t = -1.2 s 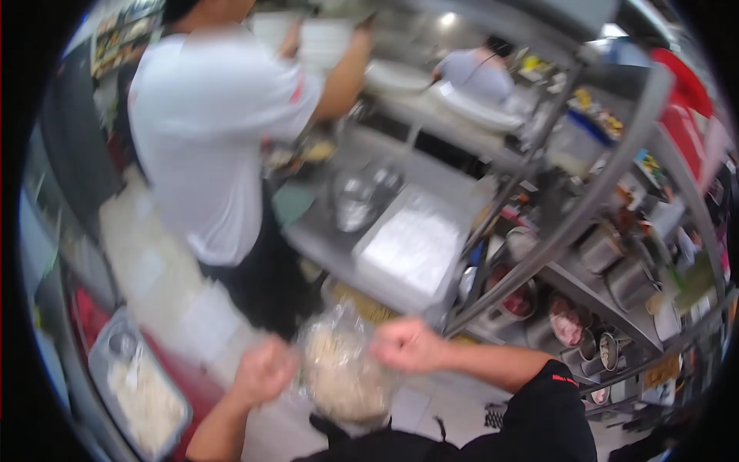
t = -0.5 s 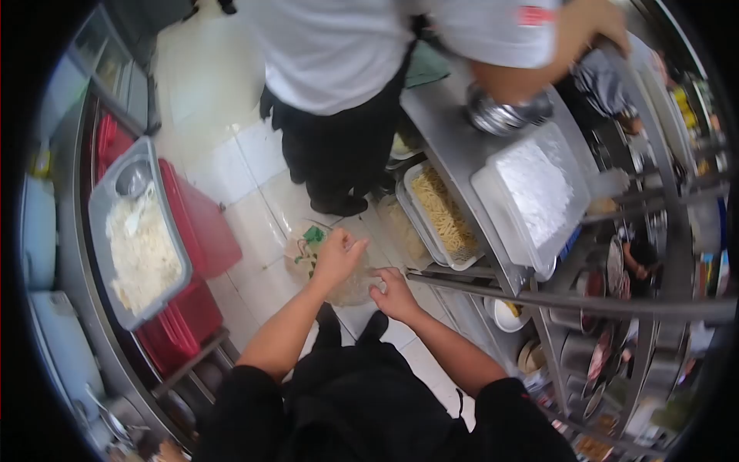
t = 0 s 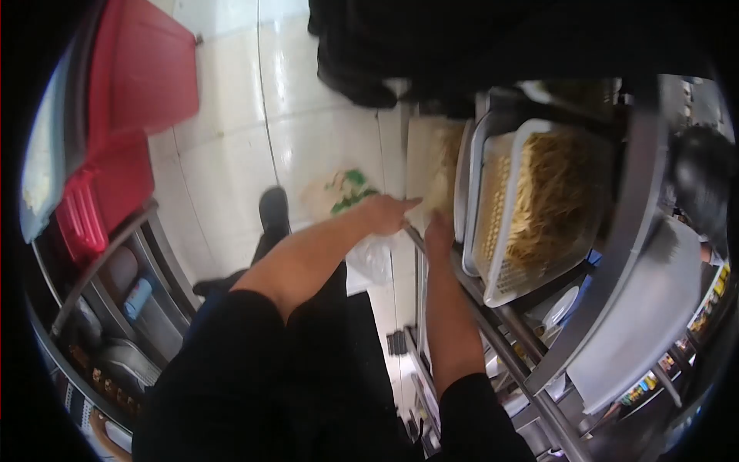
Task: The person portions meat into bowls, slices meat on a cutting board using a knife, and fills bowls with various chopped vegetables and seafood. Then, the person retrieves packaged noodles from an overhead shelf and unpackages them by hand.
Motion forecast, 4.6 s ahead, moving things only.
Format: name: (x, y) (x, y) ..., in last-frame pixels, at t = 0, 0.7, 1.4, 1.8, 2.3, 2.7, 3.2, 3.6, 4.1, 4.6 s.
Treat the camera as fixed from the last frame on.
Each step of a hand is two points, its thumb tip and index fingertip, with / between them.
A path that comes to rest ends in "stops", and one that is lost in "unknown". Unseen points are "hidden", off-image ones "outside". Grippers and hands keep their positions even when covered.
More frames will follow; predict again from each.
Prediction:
clear plastic noodle bag with green print: (350, 214) (307, 213) (373, 246) (338, 219) (370, 221) (404, 195) (399, 188) (408, 189) (397, 182) (405, 169)
block of pale thin noodles: (338, 194) (299, 202) (364, 248) (331, 220) (365, 225) (404, 194) (402, 184) (412, 182) (403, 174) (404, 157)
translucent plastic noodle tub: (436, 171) (428, 157) stops
left hand: (406, 223)/(417, 198) (323, 172)/(332, 162) (379, 201)/(370, 165) (279, 178)/(303, 179) (317, 227)/(319, 213) (392, 174)/(383, 150) (405, 148)/(396, 149) (404, 191)/(399, 151) (388, 192)/(375, 156) (392, 183)/(383, 156)
right hand: (435, 211)/(436, 211) (354, 284)/(359, 264) (415, 238)/(412, 235) (409, 223)/(402, 223) (440, 188)/(422, 176) (443, 194)/(427, 180) (414, 203)/(399, 190) (442, 197)/(425, 184) (422, 216)/(400, 211) (432, 178)/(434, 175)

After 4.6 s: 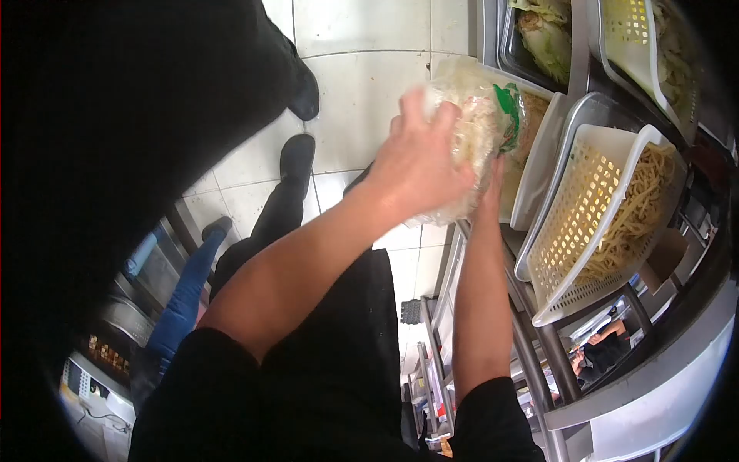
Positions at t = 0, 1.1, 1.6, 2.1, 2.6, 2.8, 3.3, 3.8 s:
clear plastic noodle bag with green print: (471, 136) (517, 146) (511, 128) (504, 148) (479, 171) (461, 228) (461, 253) (452, 292)
block of pale thin noodles: (473, 121) (515, 120) (517, 117) (515, 123) (495, 113) (503, 119) (516, 119) (511, 116)
left hand: (459, 156)/(451, 116) (481, 192)/(485, 165) (524, 130)/(500, 114) (498, 147)/(489, 133) (478, 229)/(475, 202) (491, 205)/(473, 164) (505, 149)/(481, 116) (538, 142)/(523, 125)
right hand: (500, 153)/(498, 147) (517, 154)/(502, 140) (479, 176)/(478, 170) (508, 195)/(488, 182) (494, 165)/(497, 154) (483, 219)/(492, 199) (461, 246)/(467, 248) (454, 252)/(456, 252)

